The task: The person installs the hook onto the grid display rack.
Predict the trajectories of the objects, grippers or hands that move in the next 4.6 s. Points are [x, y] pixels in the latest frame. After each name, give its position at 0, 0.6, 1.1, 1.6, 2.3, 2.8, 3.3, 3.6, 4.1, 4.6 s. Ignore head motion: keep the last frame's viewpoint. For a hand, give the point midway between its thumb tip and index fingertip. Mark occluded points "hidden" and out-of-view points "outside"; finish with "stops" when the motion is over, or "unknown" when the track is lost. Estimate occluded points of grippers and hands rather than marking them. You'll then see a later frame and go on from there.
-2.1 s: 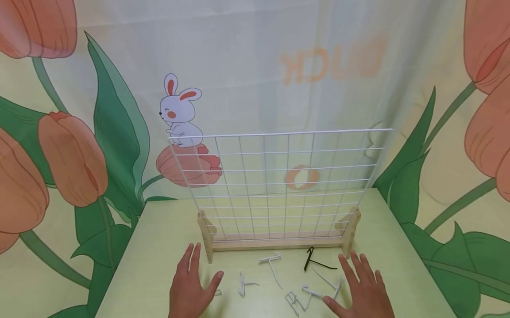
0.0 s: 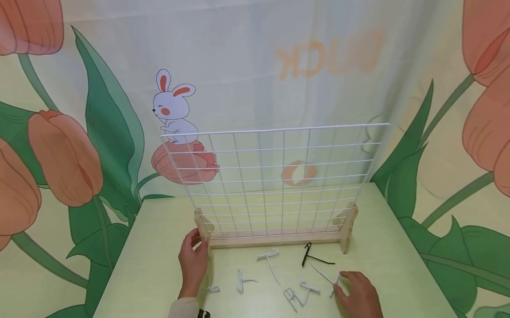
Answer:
white wire hook: [334, 284] [334, 283] [334, 281] [336, 277] [338, 275] [340, 274] [339, 273] stops
right hand: [331, 270] [326, 276] [327, 275] [332, 274] [339, 271] [344, 267] [345, 263] [344, 260] [343, 260] [334, 273]

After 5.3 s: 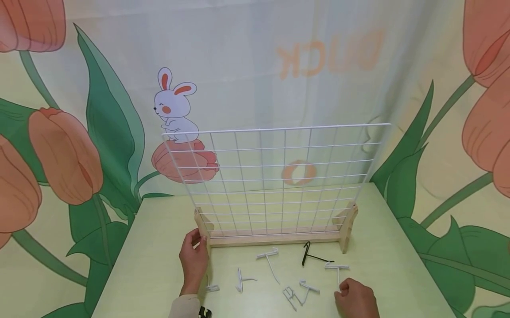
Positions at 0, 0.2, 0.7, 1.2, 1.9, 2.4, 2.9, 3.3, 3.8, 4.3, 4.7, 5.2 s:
white wire hook: [338, 270] [338, 271] [340, 272] [341, 273] [341, 272] [341, 272] [341, 271] [343, 270] [342, 269] [340, 262] [340, 251] [337, 229]
right hand: [331, 282] [334, 283] [344, 283] [353, 280] [341, 268] [339, 269] [339, 268] [340, 264] [341, 259] [339, 253] [338, 245] [337, 228]

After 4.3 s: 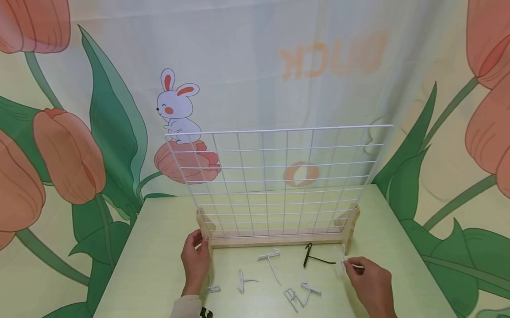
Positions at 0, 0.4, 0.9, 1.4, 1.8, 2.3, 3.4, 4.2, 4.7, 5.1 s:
white wire hook: [342, 264] [341, 252] [339, 230] [337, 217] [339, 203] [340, 185] [343, 179] stops
right hand: [341, 254] [340, 246] [339, 230] [339, 214] [341, 203] [343, 187] [343, 180] [344, 202] [322, 243] [317, 254]

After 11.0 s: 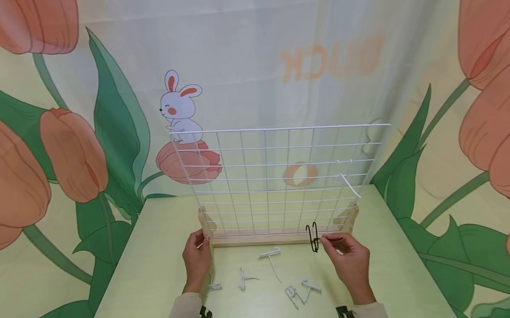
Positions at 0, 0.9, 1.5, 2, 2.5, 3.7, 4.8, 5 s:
black wire hook: [315, 238] [310, 214] [311, 198] [309, 180] [303, 163] stops
right hand: [317, 231] [313, 213] [313, 201] [311, 184] [303, 168] [298, 167] [301, 188] [303, 200]

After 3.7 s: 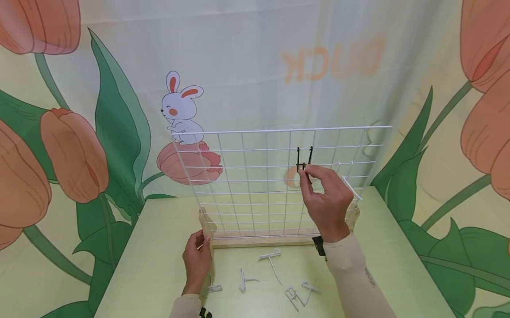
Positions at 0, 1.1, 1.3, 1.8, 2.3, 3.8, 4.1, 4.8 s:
right hand: [300, 169] [302, 189] [304, 201] [305, 226] [306, 255] [313, 277] [314, 274] [313, 273]

